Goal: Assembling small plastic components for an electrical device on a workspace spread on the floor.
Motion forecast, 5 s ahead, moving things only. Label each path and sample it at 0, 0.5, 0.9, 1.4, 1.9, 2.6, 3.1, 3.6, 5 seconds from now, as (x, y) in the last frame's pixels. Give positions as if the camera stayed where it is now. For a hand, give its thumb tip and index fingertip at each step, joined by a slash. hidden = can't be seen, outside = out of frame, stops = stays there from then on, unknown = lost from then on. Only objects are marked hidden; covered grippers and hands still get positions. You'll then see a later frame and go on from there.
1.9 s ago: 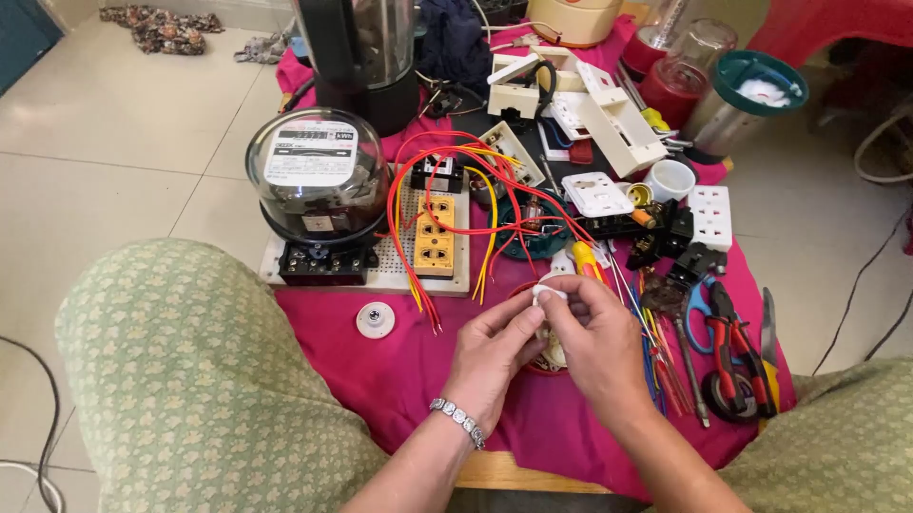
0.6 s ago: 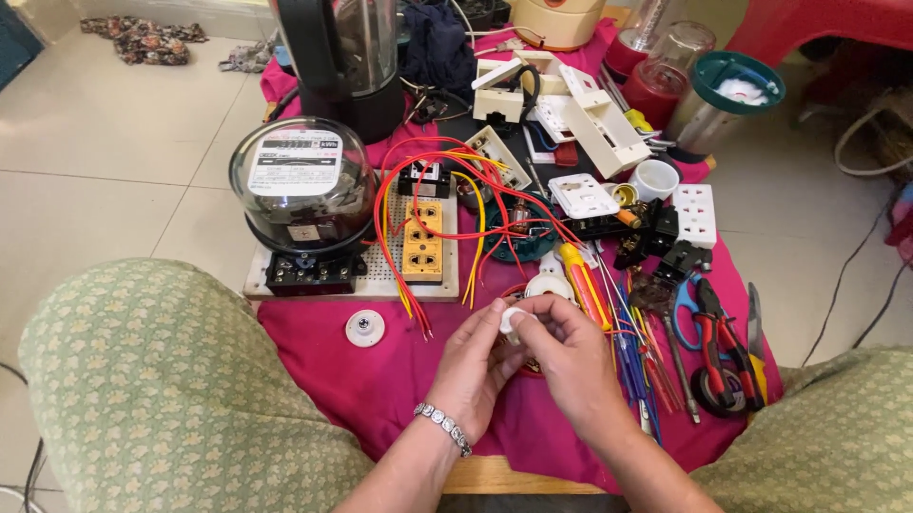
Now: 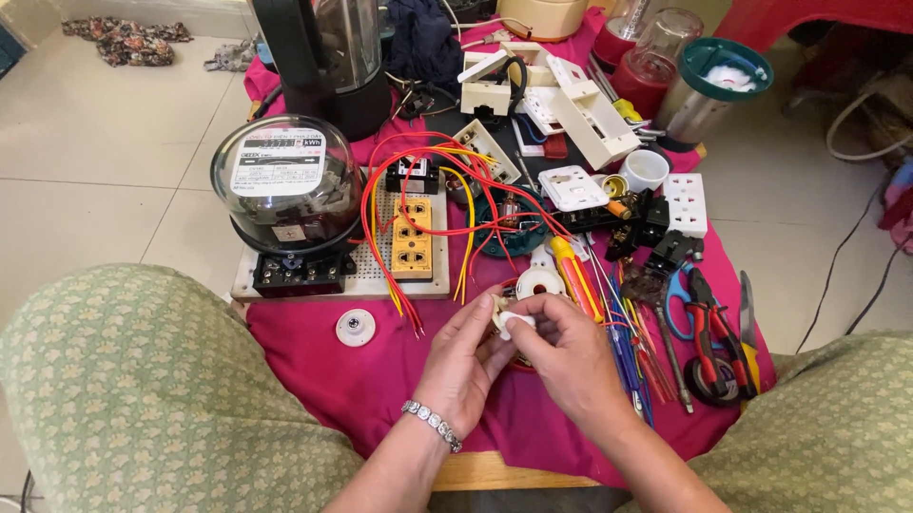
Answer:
cream plastic ring with small holes: (502, 308) (518, 323) (513, 321) (506, 337) (501, 325) (502, 324) (504, 328) (509, 319) (521, 338)
small white cotton wad: (515, 322) (535, 313) (526, 317) (514, 312) (522, 305) (533, 316) stops
left hand: (484, 302)/(503, 290) (508, 320)/(517, 294) (507, 316)/(513, 294) (498, 324)/(518, 319) (495, 314)/(506, 305) (487, 319)/(497, 309) (498, 315)/(495, 310) (504, 317)/(503, 298) (510, 320)/(516, 314)
right hand: (513, 327)/(510, 319) (532, 319)/(531, 315) (522, 327)/(516, 320) (514, 325)/(507, 306) (520, 313)/(511, 305) (522, 323)/(513, 321) (522, 321)/(518, 306) (525, 319)/(517, 309) (529, 324)/(522, 309)

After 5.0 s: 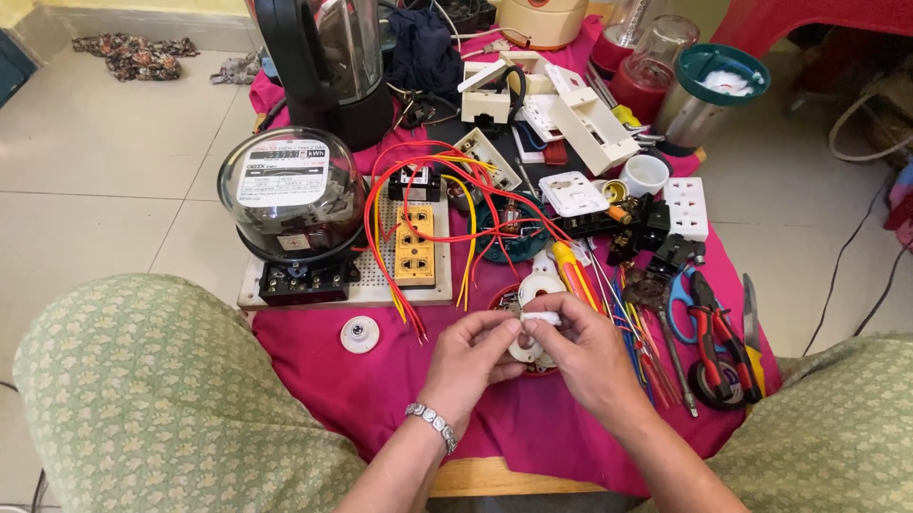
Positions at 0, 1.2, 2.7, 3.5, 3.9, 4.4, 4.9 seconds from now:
cream plastic ring with small holes: (524, 343) (517, 318) (512, 310) (510, 307) stops
small white cotton wad: (539, 319) (535, 319) (533, 326) (520, 336) (523, 332) (516, 326) (515, 316)
left hand: (513, 326)/(519, 319) (520, 334)/(514, 307) (516, 327)/(508, 297) (516, 324)/(509, 295) (510, 321)/(505, 295) (490, 306)/(500, 288) (485, 303)/(515, 298)
right hand: (532, 329)/(524, 314) (529, 323)/(524, 320) (541, 320)/(528, 328) (527, 326)/(519, 321) (523, 337)/(508, 317) (514, 332)/(509, 320) (511, 320)/(505, 311)

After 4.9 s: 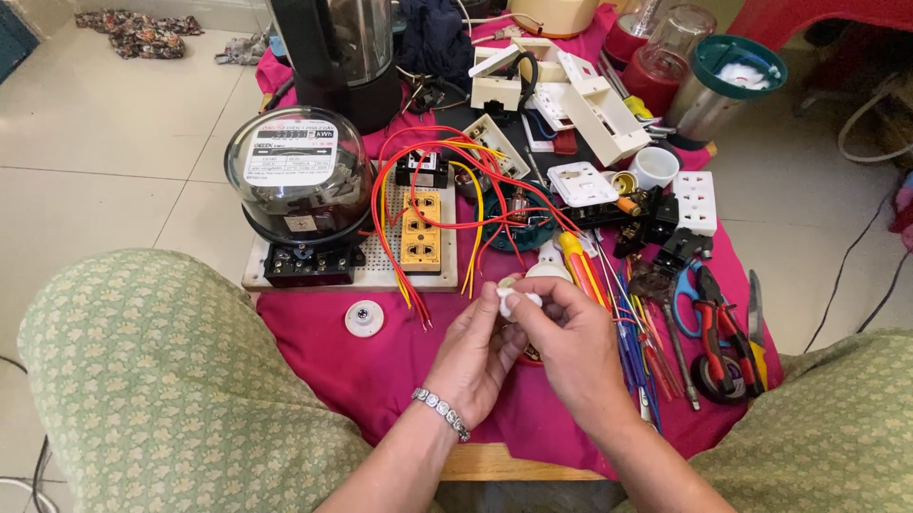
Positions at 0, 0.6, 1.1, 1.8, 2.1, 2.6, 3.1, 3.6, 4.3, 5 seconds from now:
cream plastic ring with small holes: (508, 289) (512, 299) (520, 310) (514, 293) (517, 294) (519, 294) (509, 288) (518, 294) (524, 300) (526, 308)
small white cotton wad: (519, 301) (528, 300) (526, 283) (531, 293) (538, 279) (546, 279) (543, 280) (538, 289) (548, 286) (530, 285)
left hand: (489, 287)/(518, 283) (488, 287)/(520, 290) (500, 293)/(526, 301) (498, 291)/(517, 273) (493, 293)/(511, 270) (501, 294)/(513, 272) (494, 290)/(497, 266) (507, 295)/(511, 269) (510, 297)/(516, 275) (512, 299)/(515, 282)
right hand: (515, 305)/(509, 295) (523, 305)/(517, 294) (527, 286)/(521, 282) (529, 299)/(522, 293) (557, 285)/(549, 272) (565, 282)/(555, 275) (544, 291)/(550, 284) (536, 295)/(538, 286) (546, 284)/(551, 274) (528, 289)/(530, 276)

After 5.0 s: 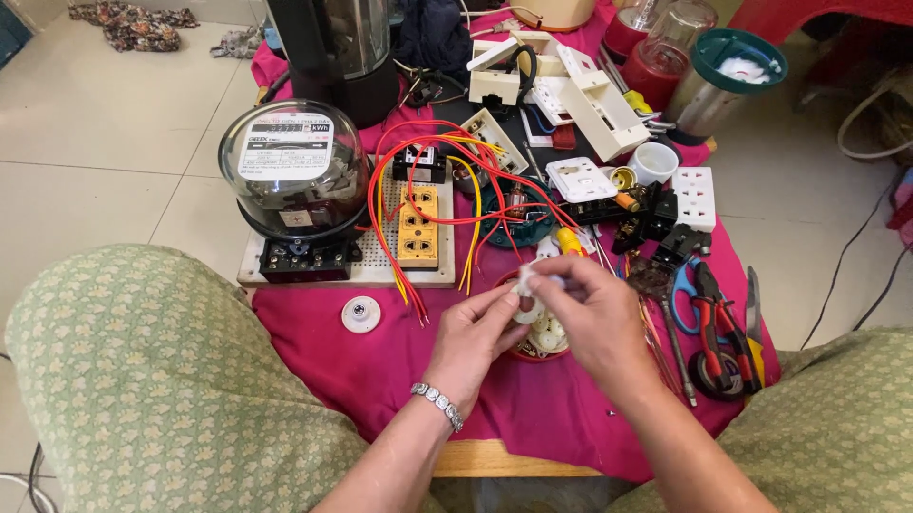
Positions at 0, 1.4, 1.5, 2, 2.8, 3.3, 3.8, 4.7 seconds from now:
cream plastic ring with small holes: (526, 305) (516, 295) (515, 298) (516, 298) (513, 293) (513, 297) (516, 299) (524, 297)
right hand: (529, 287)/(530, 273) (532, 283)/(531, 272) (524, 288)/(525, 275) (533, 282)/(530, 276) (525, 290)/(526, 279) (545, 275)/(541, 262) (530, 277)/(535, 263) (543, 275)/(539, 266)

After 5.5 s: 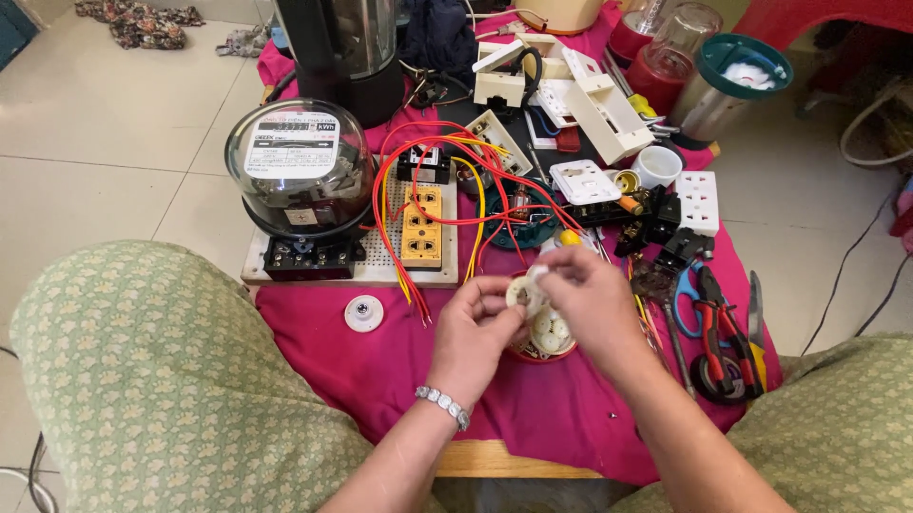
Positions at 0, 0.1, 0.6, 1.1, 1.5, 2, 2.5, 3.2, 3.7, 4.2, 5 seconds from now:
cream plastic ring with small holes: (524, 296) (516, 290) (523, 297) (503, 286) (513, 290) (510, 298) (500, 288) (499, 285) (504, 290) (499, 289) (496, 286)
small white cotton wad: (536, 281) (550, 273) (545, 287) (532, 286) (533, 294) (531, 291) (530, 284) (506, 281) (538, 265) (523, 286) (513, 280)
left hand: (520, 311)/(514, 286) (512, 304)/(506, 269) (524, 320)/(526, 279) (496, 288)/(493, 268) (509, 298)/(506, 269) (509, 296)/(509, 284) (495, 288)/(494, 274) (503, 295)/(500, 276) (496, 294)/(487, 269) (507, 304)/(490, 282) (501, 303)/(488, 262)
right hand: (544, 283)/(539, 264) (547, 270)/(549, 257) (533, 295)/(531, 281) (532, 281)/(531, 267) (523, 290)/(525, 280) (526, 291)/(525, 279) (529, 284)/(532, 267) (512, 293)/(514, 286) (541, 257)/(541, 248) (529, 282)/(529, 277) (517, 279)/(518, 266)

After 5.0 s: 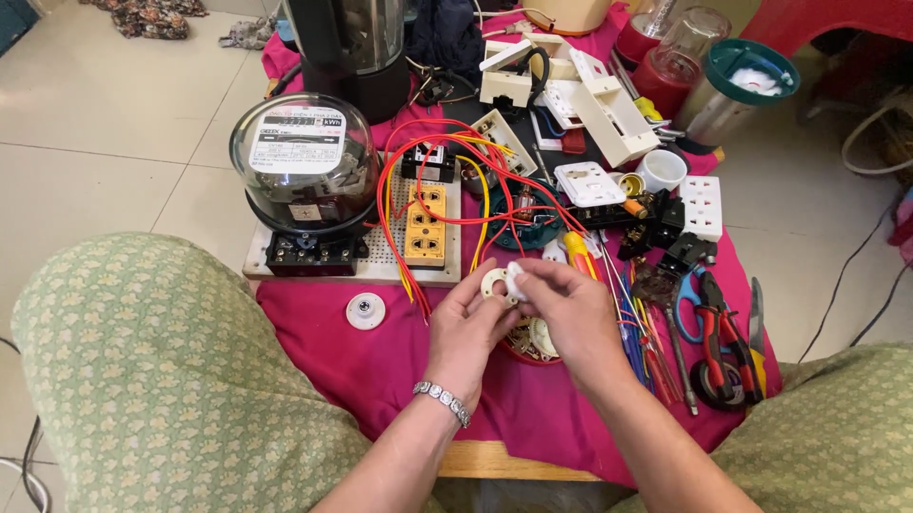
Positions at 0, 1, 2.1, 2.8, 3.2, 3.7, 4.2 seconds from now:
small white cotton wad: (515, 281) (536, 277) (522, 286) (514, 283) (531, 274) (519, 274) (499, 282)
left hand: (502, 303)/(491, 262) (493, 288)/(481, 254) (477, 277)/(475, 247) (488, 285)/(488, 255) (487, 286)/(481, 254) (491, 288)/(484, 258) (479, 282)/(475, 255)
right hand: (519, 279)/(520, 266) (538, 271)/(538, 263) (528, 288)/(522, 275) (513, 280)/(515, 269) (531, 268)/(535, 258) (523, 275)/(528, 262) (500, 298)/(494, 284)

